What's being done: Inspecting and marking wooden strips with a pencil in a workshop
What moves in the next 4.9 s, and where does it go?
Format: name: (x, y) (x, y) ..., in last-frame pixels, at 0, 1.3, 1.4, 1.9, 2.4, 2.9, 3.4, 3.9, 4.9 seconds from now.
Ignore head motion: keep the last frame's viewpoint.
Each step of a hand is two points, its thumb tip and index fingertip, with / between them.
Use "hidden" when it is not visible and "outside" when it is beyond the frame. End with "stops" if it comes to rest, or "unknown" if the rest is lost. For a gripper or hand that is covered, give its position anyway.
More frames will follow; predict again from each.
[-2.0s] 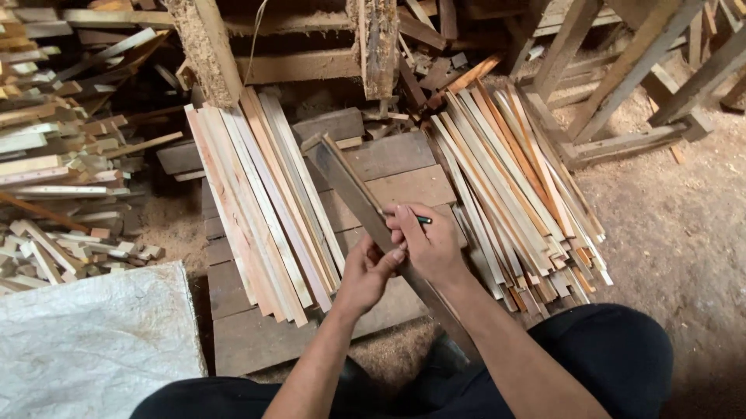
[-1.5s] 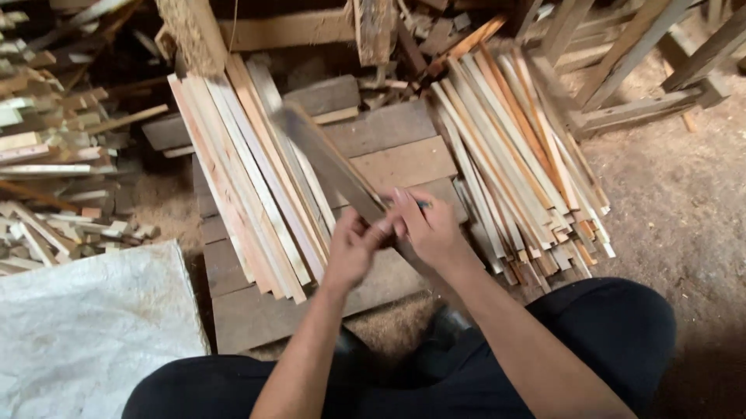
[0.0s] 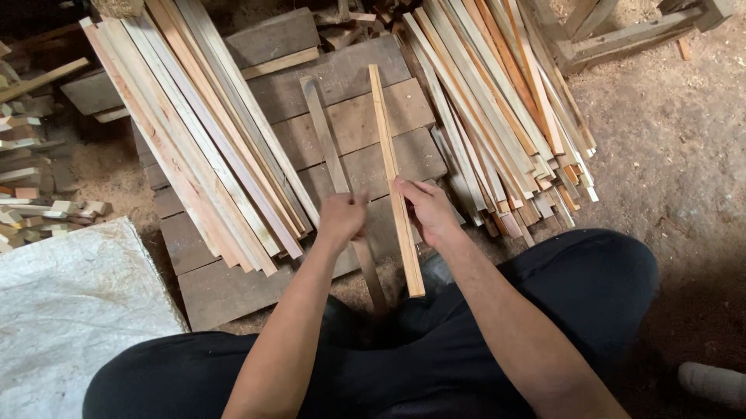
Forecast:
green pencil: hidden (337, 202) (330, 197) (304, 160) (315, 163) hidden hidden hidden (405, 256)
tan wooden strip: (394, 180) (290, 164) (287, 164) (249, 121) hidden hidden hidden hidden hidden
pale cream wooden strip: hidden hidden hidden hidden hidden hidden (477, 94) (477, 87) (371, 168)
left hand: (370, 196)/(366, 215) (296, 181)/(292, 170) (295, 182)/(286, 174) (283, 179)/(283, 175) (296, 170)/(291, 172) (424, 168)/(417, 162) (450, 170)/(441, 164) (451, 167)/(444, 162) (375, 182)/(367, 175)
right hand: (399, 178)/(400, 186) (323, 211)/(324, 193) (320, 204)/(314, 190) (293, 162)/(290, 152) (301, 168)/(301, 155) (455, 159)/(466, 180) (508, 162)/(520, 158) (506, 162)/(505, 163) (387, 282)/(396, 274)

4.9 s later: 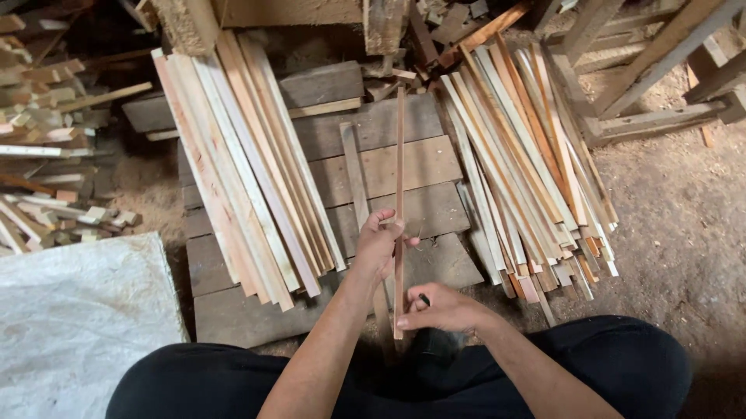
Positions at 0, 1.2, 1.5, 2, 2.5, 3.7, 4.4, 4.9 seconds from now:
green pencil: (423, 300) hidden hidden (429, 279) (430, 285) (432, 261) (464, 239) (424, 227)
dark flat wooden guide stick: (365, 227) (379, 215) (390, 193) (360, 199) (357, 199) (336, 183) (324, 152) (330, 144)
pale cream wooden strip: (400, 209) (310, 174) (316, 173) (362, 196) (361, 195) (344, 180) (333, 146) (340, 139)
left hand: (399, 222)/(391, 214) (342, 221)/(328, 196) (358, 212)/(353, 193) (387, 236)/(385, 209) (385, 231)/(384, 207) (366, 212)/(361, 187) (393, 222)/(389, 204) (402, 231)/(399, 215)
right hand: (402, 325)/(412, 318) (382, 267)/(400, 262) (405, 259)/(422, 240) (401, 265)/(410, 249) (409, 273)/(410, 250) (408, 264)/(406, 261) (510, 207)/(454, 223) (414, 221)/(404, 219)

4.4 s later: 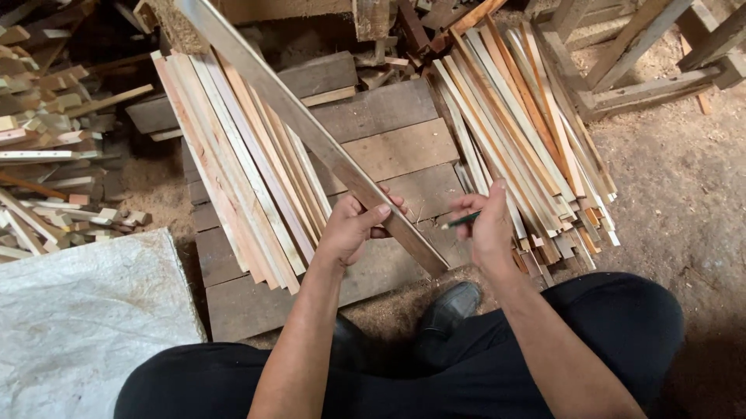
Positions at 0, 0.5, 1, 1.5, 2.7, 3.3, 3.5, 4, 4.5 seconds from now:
green pencil: (462, 220) (422, 210) (459, 220) (448, 229) (420, 189) (437, 233) (466, 213) (468, 237) (435, 250)
dark flat wooden guide stick: (321, 145) (327, 137) (254, 129) (283, 131) (357, 166) (340, 153) (338, 151) (308, 154) (345, 176)
pale cream wooden strip: (329, 137) (335, 130) (260, 119) (289, 123) (368, 157) (349, 144) (349, 143) (316, 144) (355, 167)
left hand: (391, 208)/(386, 191) (400, 215)/(397, 201) (357, 189)/(355, 176) (379, 199)/(377, 186) (411, 224)/(402, 212) (395, 206)/(393, 188) (398, 203)/(397, 193) (372, 197)/(365, 178) (373, 194)/(368, 172)
right hand: (504, 185)/(452, 205) (412, 204)/(402, 204) (447, 212)/(436, 216) (434, 221)/(424, 238) (402, 169)/(381, 176) (421, 217)/(404, 235) (455, 196)/(435, 200) (448, 222)/(433, 232) (410, 262)/(415, 247)

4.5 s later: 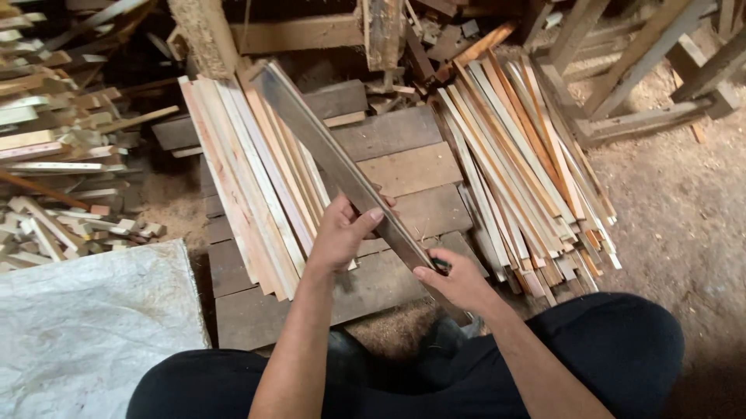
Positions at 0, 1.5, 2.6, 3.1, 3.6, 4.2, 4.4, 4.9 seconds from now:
green pencil: (441, 265) (443, 211) (440, 263) (435, 261) (430, 260) (360, 250) (340, 241) (331, 217)
dark flat wooden guide stick: (357, 192) (399, 217) (382, 221) (384, 226) stops
pale cream wooden strip: (366, 184) (409, 211) (398, 221) (415, 234) (406, 234) (314, 201) (295, 199) (284, 170)
left hand: (382, 209)/(378, 189) (424, 238)/(420, 228) (378, 212)/(372, 214) (383, 239)/(387, 239) (405, 238)/(404, 245) (331, 224)/(313, 217) (312, 228)/(304, 223) (305, 221)/(301, 215)
right hand: (416, 276)/(421, 262) (426, 185)/(402, 208) (419, 259)/(411, 264) (418, 248)/(422, 254) (413, 257)/(414, 260) (344, 260)/(342, 253) (333, 258)/(328, 242) (319, 220)/(317, 211)

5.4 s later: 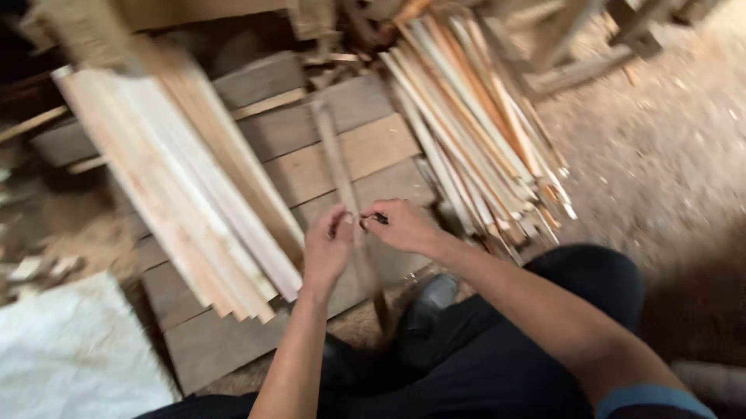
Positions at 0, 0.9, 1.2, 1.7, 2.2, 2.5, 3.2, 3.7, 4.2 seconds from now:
green pencil: (377, 218) (523, 165) (512, 186) (443, 289) (458, 190) (438, 212) (401, 256) (415, 265) (438, 265)
dark flat wooden guide stick: (349, 209) (349, 209) (349, 209) (349, 209) (349, 209) (349, 209) (349, 209) (379, 209) (370, 179)
light golden wooden strip: hidden (465, 119) (464, 121) (414, 182) (432, 221) (374, 214) (212, 189) (179, 172) (290, 184)
left hand: (345, 222)/(341, 209) (451, 215)/(442, 204) (445, 215)/(438, 205) (413, 198)/(417, 193) (433, 243)/(428, 219) (405, 223)/(400, 200) (300, 203)/(277, 188) (274, 208)/(245, 184) (340, 220)/(322, 193)
right hand: (369, 225)/(364, 217) (510, 181)/(511, 172) (497, 190)/(496, 188) (437, 315)/(431, 306) (438, 184)/(435, 187) (439, 187)/(434, 198) (384, 264)/(392, 256) (398, 275)/(412, 263) (419, 262)/(428, 236)

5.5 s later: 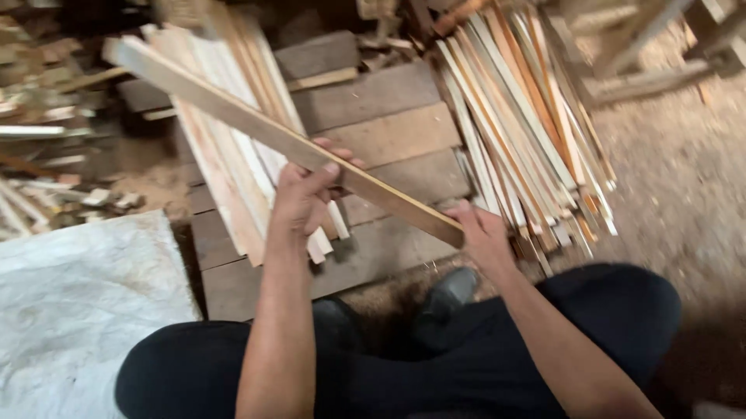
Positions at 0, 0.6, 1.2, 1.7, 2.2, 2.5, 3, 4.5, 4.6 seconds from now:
green pencil: hidden (448, 218) (452, 210) (469, 203) (446, 199) (459, 208) (476, 206) hidden hidden
dark flat wooden guide stick: (301, 151) (295, 137) (290, 130) (271, 117) (316, 103) (289, 105) (251, 119) (350, 147) (366, 148)
light golden wooden strip: (305, 141) (305, 128) (301, 120) (283, 107) (332, 93) (303, 92) (266, 106) (362, 136) (379, 139)
left hand: (334, 168)/(323, 144) (370, 176)/(362, 154) (375, 177)/(366, 157) (376, 179)/(365, 158) (429, 212)/(421, 183) (411, 195)/(399, 167) (371, 166)/(353, 139) (416, 205)/(411, 176) (424, 218)/(422, 202)
right hand: (462, 204)/(447, 216) (459, 215)/(446, 198) (448, 218)/(442, 203) (457, 223)/(465, 187) (434, 196)/(425, 187) (446, 206)/(430, 198) (471, 200)/(455, 195) (464, 178)/(437, 173) (431, 154)/(404, 163)

